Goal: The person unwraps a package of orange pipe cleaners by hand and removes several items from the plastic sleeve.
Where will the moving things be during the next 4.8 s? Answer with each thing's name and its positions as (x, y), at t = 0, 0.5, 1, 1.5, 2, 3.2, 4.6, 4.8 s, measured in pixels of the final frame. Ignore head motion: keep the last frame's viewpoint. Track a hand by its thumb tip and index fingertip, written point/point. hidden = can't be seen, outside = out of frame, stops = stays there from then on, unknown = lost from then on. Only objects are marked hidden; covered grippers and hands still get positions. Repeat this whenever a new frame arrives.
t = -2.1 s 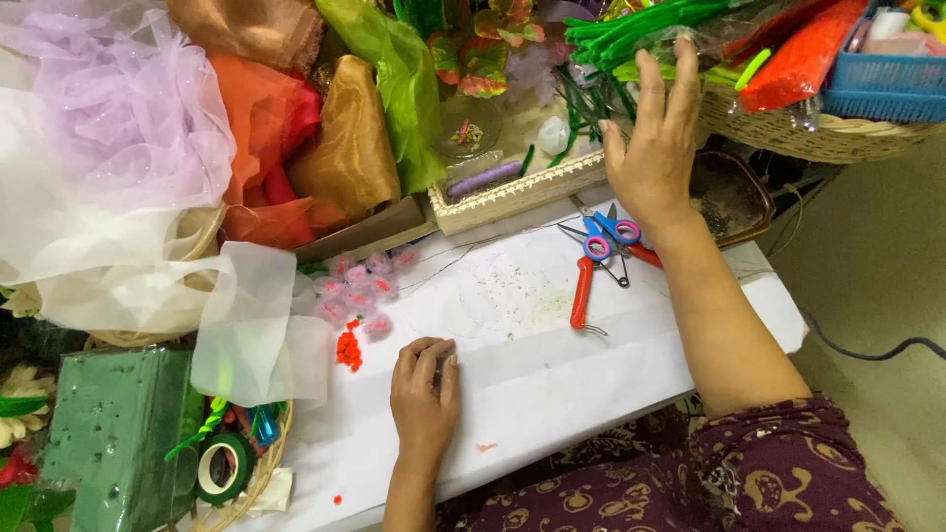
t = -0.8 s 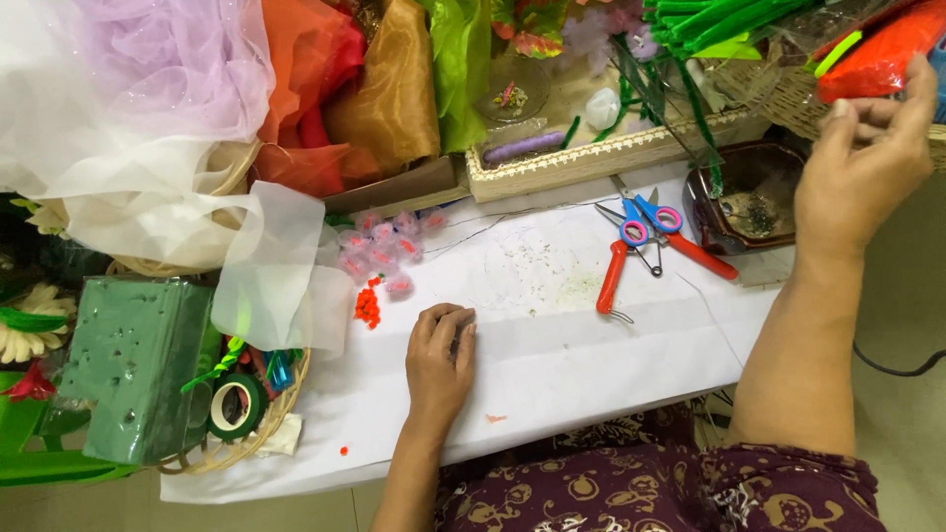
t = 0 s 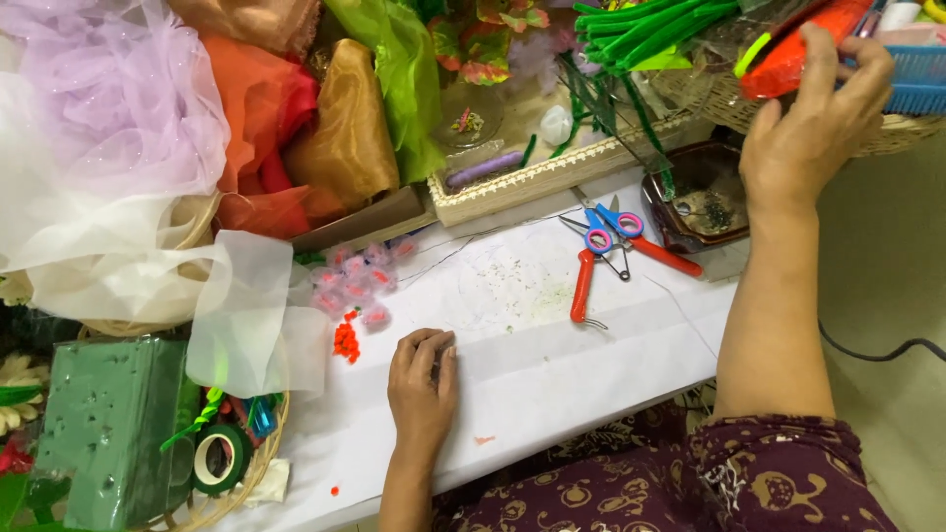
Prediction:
pack of orange pipe cleaners in a clear plastic sleeve: (806, 47) (804, 39) (797, 44) (749, 95) (686, 199) (559, 211) (510, 233) (513, 239)
left hand: (448, 352)/(451, 337) (448, 352)/(451, 338) (447, 352)/(451, 339) (446, 353)/(449, 339) (443, 355)/(448, 339) (406, 289)/(398, 273) (383, 289)/(387, 280) (382, 290)/(388, 281)
right hand: (790, 109)/(809, 35) (777, 68)/(812, 28) (734, 52)/(804, 64) (653, 134)/(708, 138) (600, 279)/(648, 298) (719, 177)/(716, 145) (581, 216)/(593, 178) (587, 220)/(594, 201)

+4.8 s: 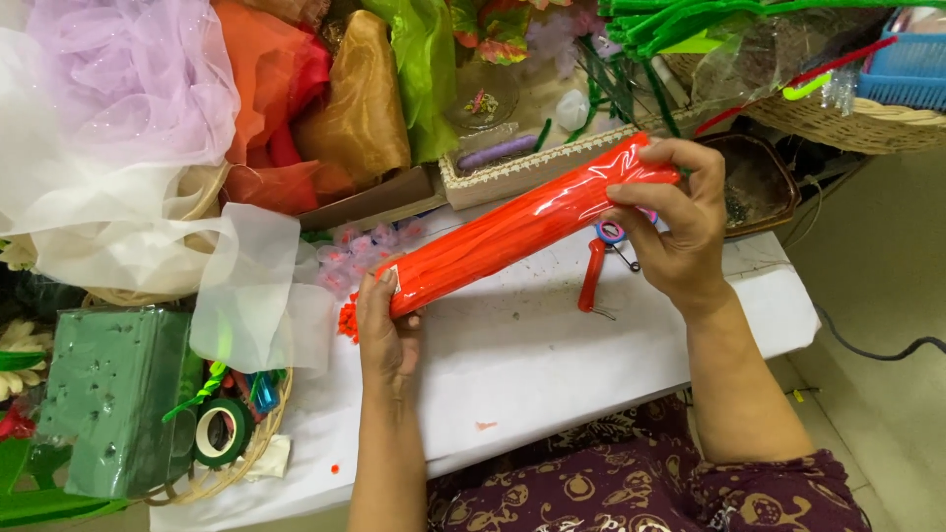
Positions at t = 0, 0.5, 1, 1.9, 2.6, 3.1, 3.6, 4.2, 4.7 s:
pack of orange pipe cleaners in a clear plastic sleeve: (525, 225) (521, 227) (539, 218) (547, 225) (559, 236) (551, 253) (547, 264) (465, 343) (499, 358)
left hand: (388, 271)/(394, 263) (384, 279)/(388, 253) (424, 283)/(386, 242) (391, 281)/(396, 256) (392, 280)/(390, 250) (396, 328)/(388, 256) (404, 313)/(382, 261) (352, 277)/(353, 246) (430, 252)/(438, 216)
right hand: (604, 207)/(612, 187) (623, 201)/(631, 198) (639, 193)/(694, 137) (689, 186)/(716, 144) (705, 190)/(718, 154) (705, 201)/(693, 186) (677, 223)/(677, 215) (570, 413)/(580, 395) (459, 248)/(463, 217)

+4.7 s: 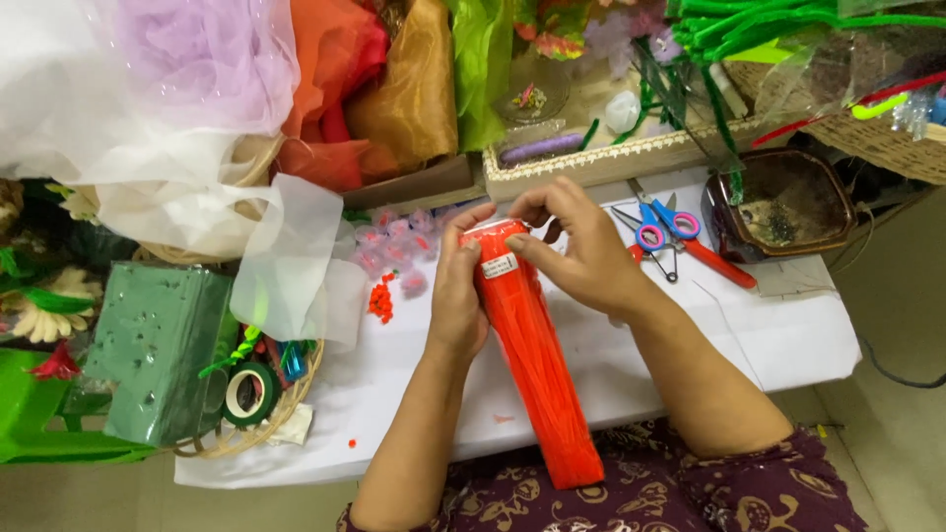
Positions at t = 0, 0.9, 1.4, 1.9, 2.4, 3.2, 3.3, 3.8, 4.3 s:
pack of orange pipe cleaners in a clear plastic sleeve: (534, 355) (551, 357) (549, 367) (550, 363) (550, 361) (554, 366) (553, 363) (557, 364) (548, 354)
left hand: (474, 243)/(484, 208) (497, 249)/(505, 204) (499, 249)/(512, 207) (507, 246)/(524, 197) (508, 241)/(521, 207) (514, 240)/(529, 213) (512, 248)/(529, 224) (533, 259)/(546, 238) (528, 248)/(549, 232)
right hand: (506, 242)/(512, 211) (528, 234)/(503, 231) (516, 237)/(511, 236) (497, 234)/(518, 239) (498, 247)/(530, 234) (497, 234)/(509, 253) (504, 239)/(515, 235) (507, 240)/(538, 256) (538, 217)/(518, 224)

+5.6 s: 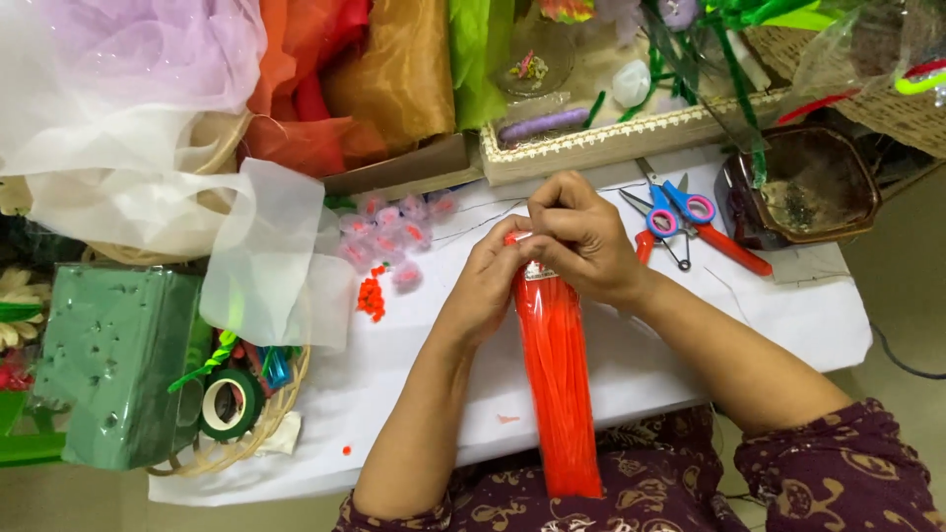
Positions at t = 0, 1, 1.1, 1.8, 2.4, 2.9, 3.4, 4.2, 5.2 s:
pack of orange pipe cleaners in a clear plastic sleeve: (559, 366) (560, 368) (560, 367) (566, 368) (560, 363) (568, 375) (578, 372) (570, 368) (569, 363)
left hand: (529, 244)/(543, 229) (526, 251)/(526, 233) (528, 254)/(527, 232) (544, 253)/(536, 234) (528, 243)/(518, 237) (545, 267)/(550, 256) (546, 273)/(543, 265) (541, 250)/(538, 241) (539, 265)/(523, 225)
right hand: (525, 242)/(547, 253) (531, 244)/(530, 250) (522, 251)/(530, 249) (549, 229)/(551, 230) (552, 193)/(551, 195) (560, 246)/(567, 242) (584, 234)/(563, 256) (553, 267)/(566, 255) (562, 209)/(565, 182)

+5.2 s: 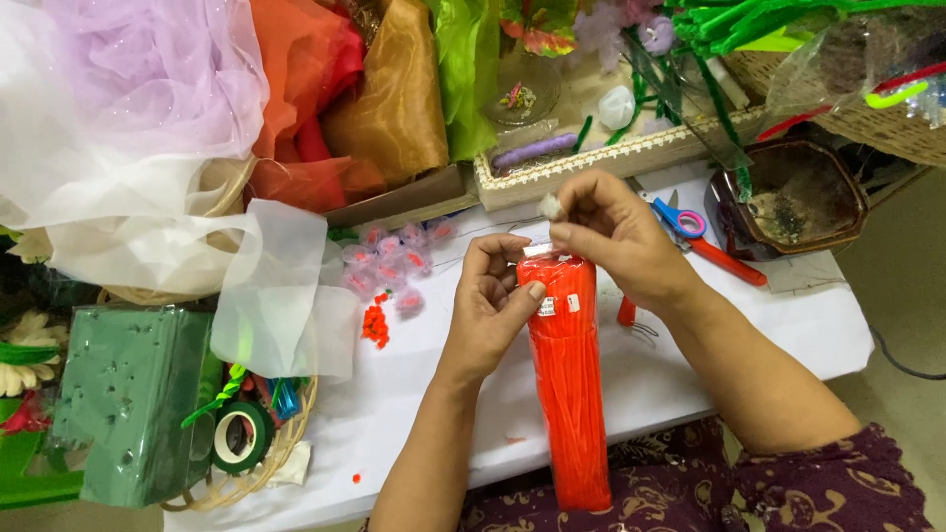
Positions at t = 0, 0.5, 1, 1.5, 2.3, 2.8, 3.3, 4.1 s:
pack of orange pipe cleaners in a clear plastic sleeve: (569, 380) (543, 388) (555, 397) (554, 392) (569, 397) (563, 388) (561, 376) (558, 374)
left hand: (535, 286)/(518, 247) (493, 265)/(495, 272) (523, 264)/(509, 278) (505, 255)/(502, 241) (545, 232)/(525, 242) (506, 221)/(518, 240) (503, 224)/(517, 239) (494, 221)/(501, 214)
right hand: (554, 231)/(556, 205) (518, 254)/(505, 201) (503, 208)/(504, 214) (491, 192)/(502, 210) (523, 225)/(535, 216) (523, 224)/(533, 218) (547, 215)/(554, 217) (543, 220)/(535, 211)

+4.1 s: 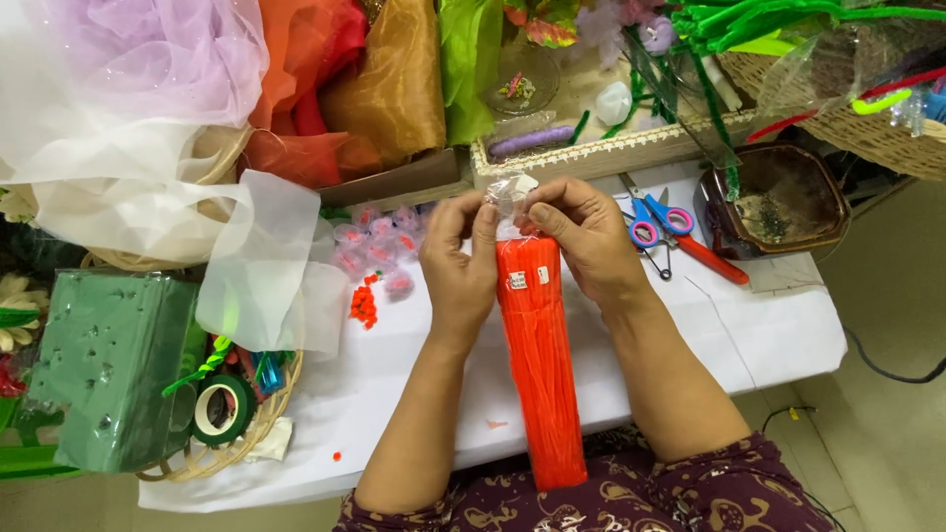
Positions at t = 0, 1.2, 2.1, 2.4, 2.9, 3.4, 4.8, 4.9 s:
pack of orange pipe cleaners in a clear plastic sleeve: (541, 359) (560, 338) (558, 309) (527, 293) (366, 267) (588, 125) (628, 72) (624, 78)
left hand: (486, 205)/(494, 199) (489, 168)/(509, 151) (521, 160)/(511, 176) (427, 133)/(449, 147) (69, 325)/(109, 324) (286, 153)/(291, 176) (369, 162)/(361, 153) (385, 182)/(385, 193)
right hand: (534, 209)/(527, 199) (524, 185)/(513, 160) (576, 130)/(553, 168) (551, 179)/(491, 78) (462, 313)/(421, 211) (629, 118)/(629, 77) (596, 101)/outside (690, 47)/outside

